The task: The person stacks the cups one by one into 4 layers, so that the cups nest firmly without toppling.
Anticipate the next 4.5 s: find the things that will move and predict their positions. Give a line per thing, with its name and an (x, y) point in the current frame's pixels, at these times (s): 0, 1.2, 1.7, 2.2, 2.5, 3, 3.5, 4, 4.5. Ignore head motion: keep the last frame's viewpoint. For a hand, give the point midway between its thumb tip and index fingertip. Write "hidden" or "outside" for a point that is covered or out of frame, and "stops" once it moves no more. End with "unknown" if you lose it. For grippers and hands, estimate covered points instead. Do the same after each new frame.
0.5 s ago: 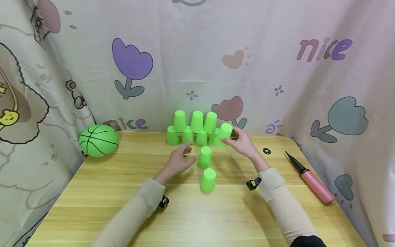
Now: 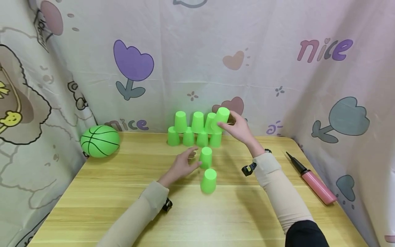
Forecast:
green plastic cup: (220, 119) (209, 105) stops
green plastic cup: (206, 158) (206, 158) (205, 159) (205, 159) (206, 159) (200, 157) (191, 138) (188, 123) (188, 110)
left hand: (196, 156) (203, 156) (202, 156) (202, 156) (203, 156) (197, 154) (189, 135) (186, 119) (186, 106)
right hand: (217, 118) (205, 104) (205, 104) (202, 103) (203, 103) (213, 109) (216, 136) (215, 153) (214, 166)

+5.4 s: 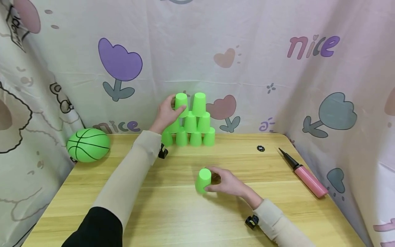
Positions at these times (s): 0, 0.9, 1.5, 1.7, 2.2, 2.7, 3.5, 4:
green plastic cup: (204, 180) (204, 180) (204, 181) (204, 180) (206, 178) (207, 138) (197, 86) (192, 82)
left hand: (177, 100) (177, 98) (166, 100) (159, 110) (159, 126) stops
right hand: (199, 182) (199, 184) (199, 184) (199, 184) (202, 179) (203, 140) (191, 86) (186, 83)

